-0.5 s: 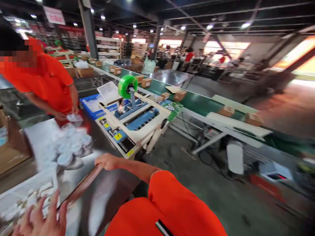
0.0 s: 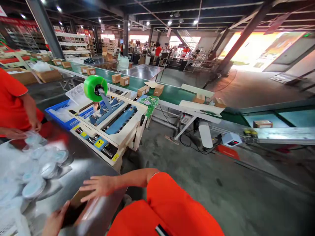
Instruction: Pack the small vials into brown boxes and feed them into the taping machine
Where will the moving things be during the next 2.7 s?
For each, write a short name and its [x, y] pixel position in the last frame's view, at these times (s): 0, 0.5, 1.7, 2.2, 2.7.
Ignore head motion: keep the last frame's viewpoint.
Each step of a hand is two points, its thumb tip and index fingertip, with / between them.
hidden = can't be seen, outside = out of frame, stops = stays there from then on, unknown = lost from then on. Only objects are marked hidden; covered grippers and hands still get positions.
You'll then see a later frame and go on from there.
small brown cardboard box: [79, 206] [79, 206] [64, 217] [63, 231] [70, 227]
bagged white jar with blue lid: hidden hidden hidden [58, 158] [45, 192]
left hand: [71, 215]/[78, 210] [73, 223]/[75, 210] unknown
right hand: [94, 194]/[89, 205] [79, 212]/[79, 208] [76, 206]/[72, 196] [55, 168]/[57, 168] [33, 197]/[35, 191]

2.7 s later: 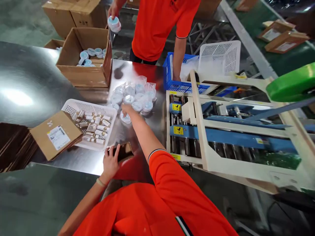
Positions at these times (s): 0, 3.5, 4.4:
small brown cardboard box: [122, 153] [136, 150] [173, 117]
bagged white jar with blue lid: [126, 117] [139, 147] hidden
left hand: [119, 158]/[118, 145] [133, 152]/[137, 144] [175, 121]/[168, 113]
right hand: [121, 113]/[124, 112] [143, 149]/[143, 140] [152, 152]/[155, 148]

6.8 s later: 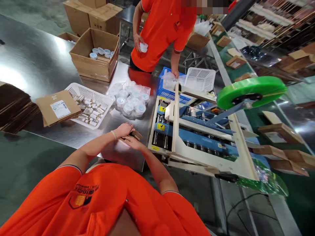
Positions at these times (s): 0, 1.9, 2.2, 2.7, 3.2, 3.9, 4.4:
small brown cardboard box: [132, 136] [112, 130] [117, 132] [118, 134] [119, 134] [121, 134] [123, 134]
bagged white jar with blue lid: hidden hidden [125, 115] [117, 134] hidden hidden hidden
small vial with white cap: hidden hidden hidden hidden [93, 118] [121, 132] hidden
left hand: [133, 129]/[132, 127] [111, 136]/[108, 124] [117, 138]/[113, 123] [118, 137]/[119, 131] unknown

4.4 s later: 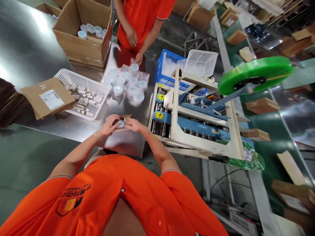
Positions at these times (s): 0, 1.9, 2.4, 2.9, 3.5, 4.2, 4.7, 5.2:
small brown cardboard box: [48, 97] hidden [50, 97] [60, 100] [118, 129] [123, 126] [120, 133] [121, 127]
right hand: [125, 127]/[125, 127] [136, 131]/[138, 128] [123, 115]/[120, 114] [75, 97]/[77, 96] [129, 131]/[124, 125] [132, 127]/[131, 127] [131, 136]/[124, 131] [114, 127]/[113, 129]

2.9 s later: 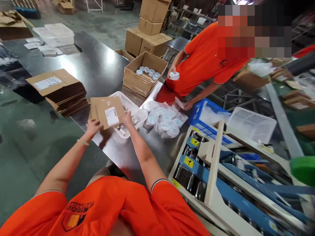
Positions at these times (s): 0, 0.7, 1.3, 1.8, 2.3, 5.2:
small brown cardboard box: [108, 112] [143, 157] [150, 158] [143, 162] [147, 157] [142, 150]
left hand: [101, 126]/[99, 125] [142, 149]/[135, 154] [144, 151]/[142, 152] unknown
right hand: [120, 115]/[121, 114] [152, 164]/[149, 156] [158, 162]/[156, 162] [152, 172]/[148, 162] [141, 155]/[138, 155] [136, 127]/[135, 126]

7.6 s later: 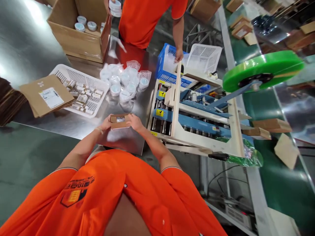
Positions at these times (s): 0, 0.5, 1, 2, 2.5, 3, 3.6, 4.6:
small brown cardboard box: [120, 121] [126, 119] [161, 102] hidden hidden hidden hidden hidden
small brown cardboard box: [47, 95] [47, 95] [47, 95] [49, 95] [116, 126] [125, 126] [130, 124] hidden
left hand: [120, 120]/[117, 118] [124, 125]/[121, 112] [158, 106]/[159, 95] [52, 110]/[46, 112] [107, 126]/[108, 126] [129, 118]/[125, 122] [124, 127]/[123, 127] unknown
right hand: [126, 123]/[126, 119] [136, 123]/[138, 120] [136, 129]/[139, 127] [67, 94]/[69, 95] [127, 123]/[126, 124] [125, 137]/[122, 131] [127, 122]/[126, 124] [120, 107]/[119, 107]

